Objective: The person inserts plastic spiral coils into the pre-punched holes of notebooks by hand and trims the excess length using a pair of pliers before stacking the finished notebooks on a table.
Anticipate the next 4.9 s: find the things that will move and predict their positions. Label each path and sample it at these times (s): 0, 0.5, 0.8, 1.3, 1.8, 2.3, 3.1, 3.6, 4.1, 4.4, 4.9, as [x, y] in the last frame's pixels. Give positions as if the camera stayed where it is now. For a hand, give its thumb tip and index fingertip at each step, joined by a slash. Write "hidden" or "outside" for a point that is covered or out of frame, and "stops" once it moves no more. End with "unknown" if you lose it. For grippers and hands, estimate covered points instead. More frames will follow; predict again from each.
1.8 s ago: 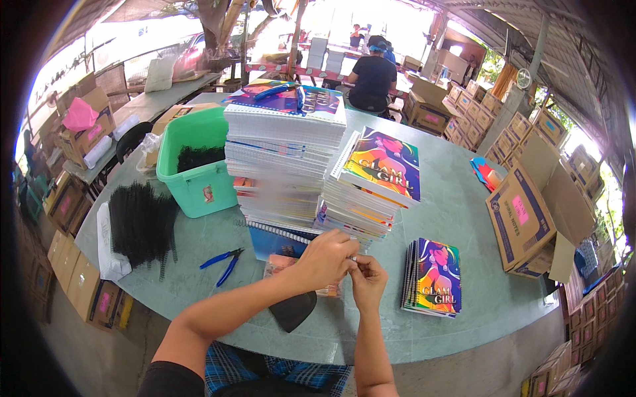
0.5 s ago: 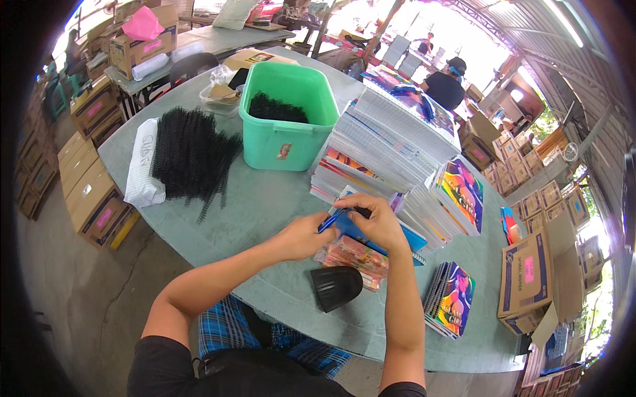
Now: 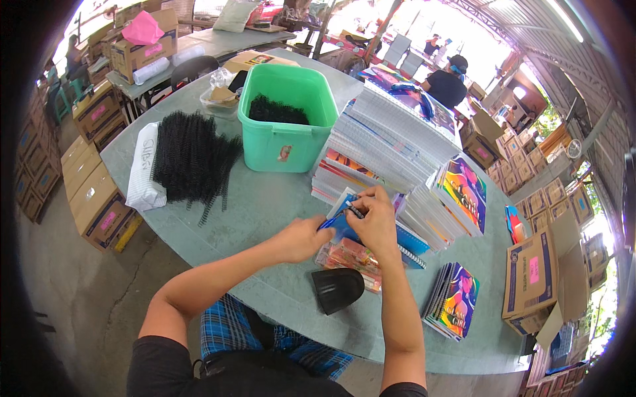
blue-handled pliers: [332, 219] [309, 169] [284, 128] [272, 214] [282, 224] [257, 218] stops
Glam Girl spiral notebook: [383, 236] [375, 248] [379, 249] [469, 300] [453, 301] [463, 298] stops
blue-backed notebook: hidden [402, 241] [402, 241] [402, 241] [402, 241] [381, 232] [364, 231] [373, 235] stops
black spiral coil: hidden hidden hidden hidden hidden [230, 159] [262, 252] [236, 238] [249, 235] [286, 220] [317, 208]
left hand: [329, 235]/[326, 239] [327, 174]/[320, 169] [298, 136]/[285, 118] [277, 222]/[273, 205] [278, 229]/[272, 208] [227, 174]/[220, 169] [282, 193]/[286, 176] [291, 239]/[312, 211] [308, 214]/[309, 200] [324, 215]/[320, 206] [319, 215]/[315, 200]
right hand: [348, 213]/[352, 207] [330, 228]/[331, 220] [349, 238]/[355, 228] [487, 321]/[495, 306] [472, 303]/[480, 296] [420, 236]/[422, 232] [334, 215]/[341, 206] [322, 217]/[340, 212] [328, 212]/[341, 214] [335, 216]/[335, 206] [332, 220]/[334, 205]

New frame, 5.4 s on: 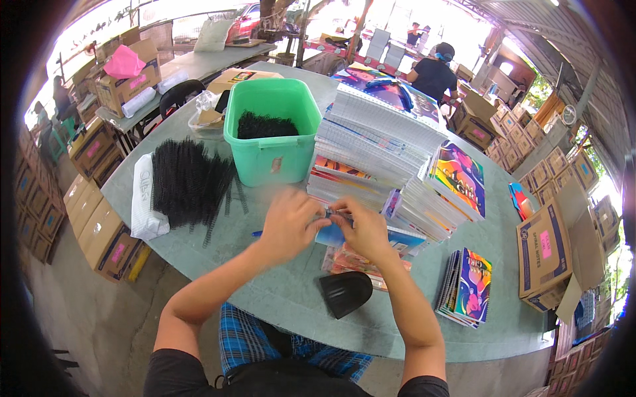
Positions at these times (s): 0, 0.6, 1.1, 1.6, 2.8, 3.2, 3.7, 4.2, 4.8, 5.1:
blue-backed notebook: [374, 235] [362, 234] [360, 235] [354, 232] [364, 244] [360, 240] [374, 242] [342, 234] [348, 236] [335, 232]
black rubber pad: [346, 293] [328, 226] [337, 246] [340, 259] [380, 245] [385, 243] [392, 236] [405, 253] [362, 306] [362, 306]
black spiral coil: [324, 212] [348, 215] [339, 214] [347, 209] [325, 211] [336, 201] [326, 216] [349, 218] [358, 227] [360, 223]
left hand: [325, 228]/[317, 219] [311, 218]/[318, 195] [329, 230]/[340, 215] [336, 236]/[347, 222] [367, 239]/[379, 224] [369, 223]/[385, 206] [380, 233]/[391, 217] [394, 245]/[403, 229] [389, 250]/[397, 235] [413, 255]/[416, 244]
right hand: [333, 218]/[338, 209] [363, 228]/[363, 223] [366, 234]/[362, 227] [376, 237]/[375, 227] [394, 250]/[395, 241] [396, 248]/[397, 239] [420, 246]/[398, 239] [423, 244]/[397, 242] [407, 250]/[408, 240] [402, 255]/[402, 247]

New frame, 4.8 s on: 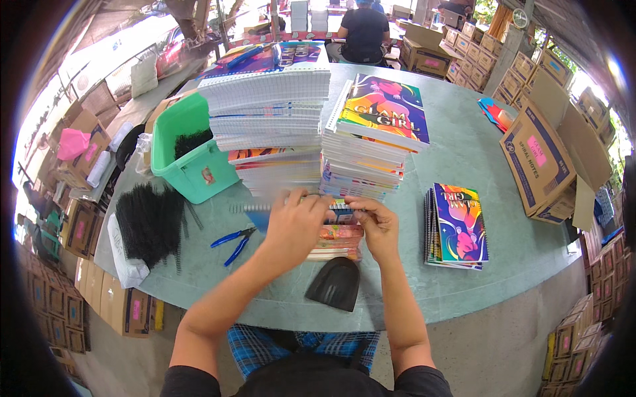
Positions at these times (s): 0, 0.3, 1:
blue-backed notebook: [308, 215] [295, 216] [294, 209]
black spiral coil: [283, 207] [292, 202] [288, 189]
left hand: [329, 219]/[331, 201] [358, 216]/[358, 203] [236, 252]/[235, 236]
right hand: [353, 212]/[352, 201] [357, 218]/[354, 210] [304, 198]/[300, 176]

